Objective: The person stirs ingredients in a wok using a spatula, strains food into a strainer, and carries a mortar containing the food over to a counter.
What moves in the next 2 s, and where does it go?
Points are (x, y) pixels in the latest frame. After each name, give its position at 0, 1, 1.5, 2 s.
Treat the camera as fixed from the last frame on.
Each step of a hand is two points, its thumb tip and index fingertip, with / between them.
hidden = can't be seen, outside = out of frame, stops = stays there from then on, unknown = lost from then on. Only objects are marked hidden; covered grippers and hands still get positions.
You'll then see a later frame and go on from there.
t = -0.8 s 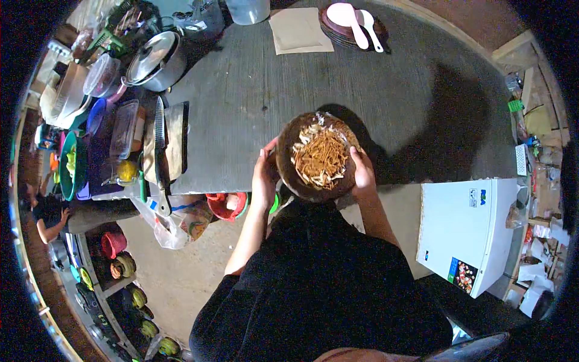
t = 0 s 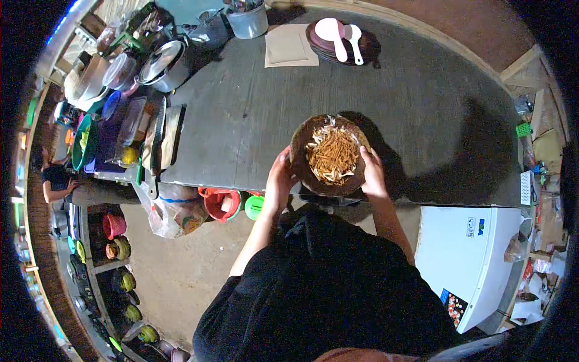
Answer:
stone mortar with shredded food: (330, 155) (338, 150) (358, 156) (364, 158)
left hand: (280, 153)/(292, 143) (299, 147)/(300, 137) (324, 152)/(321, 144) (308, 153)/(315, 142)
right hand: (360, 150)/(361, 145) (401, 141)/(388, 129) (399, 149)/(388, 142) (398, 147)/(391, 144)

